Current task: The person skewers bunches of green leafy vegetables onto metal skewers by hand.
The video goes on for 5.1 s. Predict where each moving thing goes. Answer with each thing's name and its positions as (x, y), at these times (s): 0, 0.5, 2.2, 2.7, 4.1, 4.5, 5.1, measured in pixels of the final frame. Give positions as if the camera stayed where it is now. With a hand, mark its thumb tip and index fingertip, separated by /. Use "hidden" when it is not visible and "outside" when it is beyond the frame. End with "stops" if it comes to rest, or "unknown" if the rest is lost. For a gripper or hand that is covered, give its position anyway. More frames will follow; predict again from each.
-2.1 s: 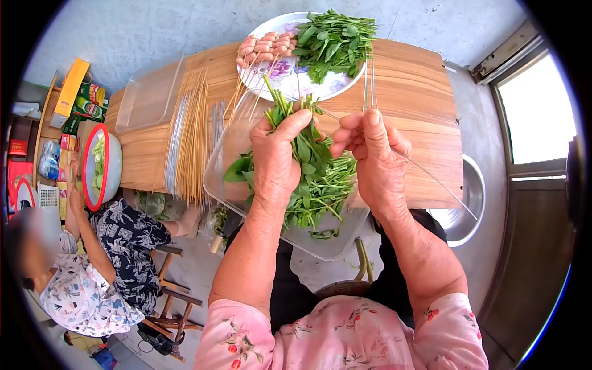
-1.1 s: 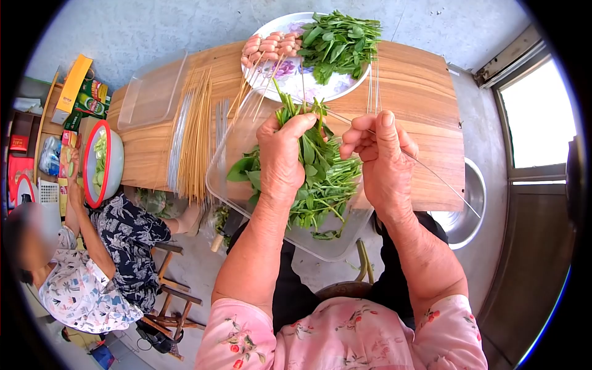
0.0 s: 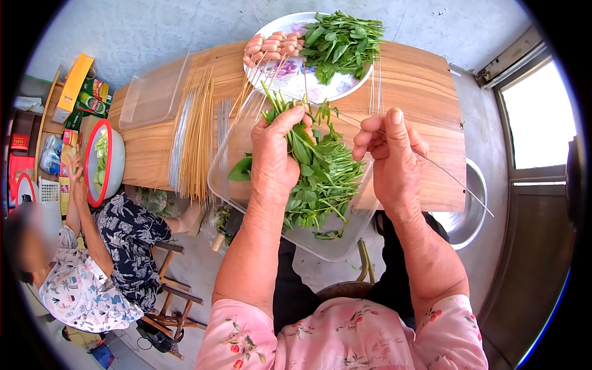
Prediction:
left hand: (298, 108)/(302, 107) (302, 110)/(303, 106) (303, 110)/(303, 104) (308, 105)/(315, 103) (305, 113)/(306, 108) (305, 113)/(304, 106) (321, 121)/(320, 112)

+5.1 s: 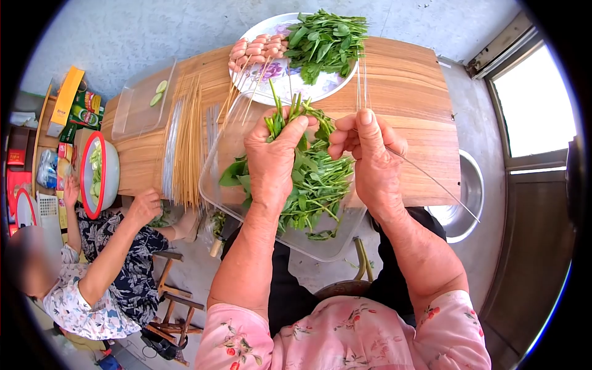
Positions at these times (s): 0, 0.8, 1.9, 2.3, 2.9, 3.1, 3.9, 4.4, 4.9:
thin metal skewer: (390, 150) (399, 135) (394, 146) (392, 145) (392, 144) (388, 148) (390, 145) stops
left hand: (303, 118)/(301, 110) (278, 104)/(279, 99) (285, 112)/(276, 100) (288, 113)/(280, 99) (289, 112)/(280, 98) (293, 113)/(282, 97) (285, 108)/(284, 101) (289, 112)/(287, 105) (309, 117)/(308, 111)
right hand: (367, 112)/(342, 125) (391, 102)/(361, 116) (370, 110)/(343, 126) (370, 109)/(342, 125) (367, 109)/(342, 125) (364, 112)/(338, 126) (372, 109)/(343, 122) (368, 110)/(341, 124) (364, 108)/(339, 120)

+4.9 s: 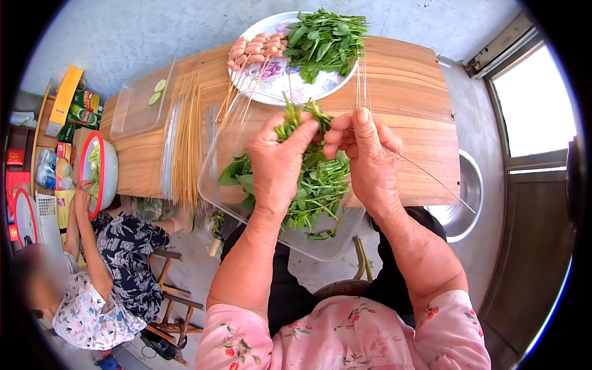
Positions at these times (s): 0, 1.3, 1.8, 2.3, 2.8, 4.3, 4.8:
left hand: (308, 120)/(307, 114) (290, 112)/(289, 110) (287, 114)/(282, 112) (306, 119)/(298, 116) (289, 111)/(292, 107) (282, 109)/(285, 108) (283, 109)/(286, 110)
right hand: (363, 112)/(338, 124) (369, 110)/(342, 122) (364, 114)/(338, 126) (361, 115)/(335, 127) (377, 105)/(346, 118) (370, 109)/(343, 121) (365, 111)/(339, 122)

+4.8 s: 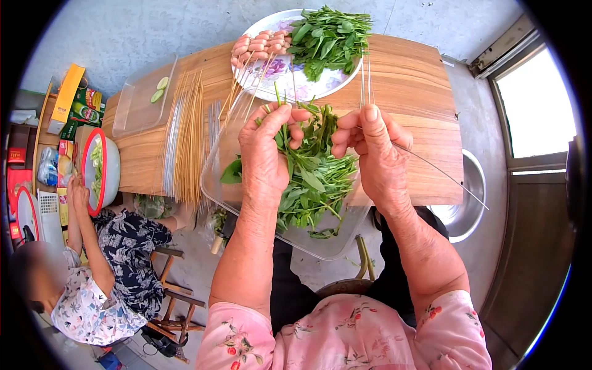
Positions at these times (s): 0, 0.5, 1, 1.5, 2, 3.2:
thin metal skewer: (395, 144) (394, 145) (393, 145) (395, 139) (395, 139) (396, 125)
bunch of leafy green stems: (307, 141) (307, 141) (307, 140) (308, 139) (307, 139) (316, 127)
left hand: (286, 107)/(289, 108) (287, 107)/(290, 108) (290, 106)/(295, 111) (284, 105)/(290, 103) (289, 109)/(291, 105) (260, 106)/(269, 104)
right hand: (370, 109)/(343, 120) (368, 110)/(343, 123) (368, 109)/(342, 122) (380, 102)/(350, 117) (378, 104)/(349, 118) (400, 98)/(375, 104)

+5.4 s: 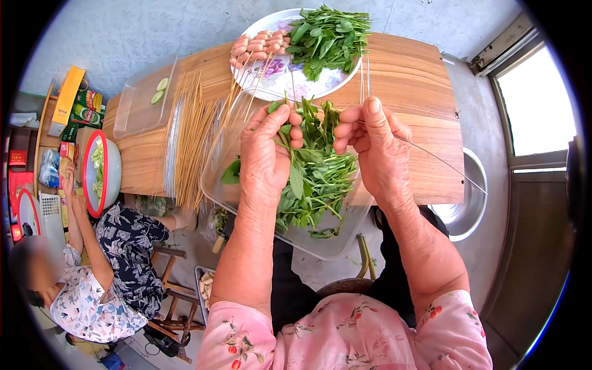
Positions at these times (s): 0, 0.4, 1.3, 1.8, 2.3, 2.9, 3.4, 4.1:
left hand: (285, 107)/(290, 104) (286, 107)/(288, 105) (300, 114)/(306, 99) (291, 110)/(296, 104) (293, 114)/(298, 106) (296, 110)/(298, 105) (291, 111)/(286, 111) (293, 117)/(290, 114)
right hand: (374, 101)/(345, 116) (376, 101)/(348, 116) (383, 99)/(354, 110) (376, 99)/(347, 114) (370, 102)/(344, 115) (382, 99)/(352, 113) (374, 104)/(344, 122) (366, 106)/(341, 130)

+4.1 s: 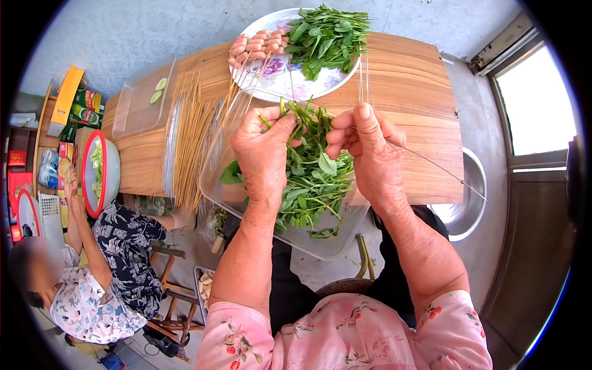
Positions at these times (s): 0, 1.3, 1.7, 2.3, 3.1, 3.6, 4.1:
thin metal skewer: (390, 142) (403, 119) (408, 120) (404, 125) (394, 136) (391, 140) (389, 139)
bunch of leafy green stems: (309, 135) (336, 114) (343, 113) (335, 114) (314, 129) (310, 131) (308, 131)
left hand: (291, 115)/(288, 112) (305, 165)/(305, 157) (306, 167)/(307, 163) (307, 132)/(300, 127) (278, 106)/(290, 106) (275, 109)/(280, 109) (277, 109)/(281, 108)
right hand: (364, 104)/(339, 128) (402, 89)/(372, 98) (407, 90)/(379, 98) (399, 92)/(372, 102) (370, 100)/(344, 115) (365, 104)/(341, 125) (362, 103)/(336, 123)

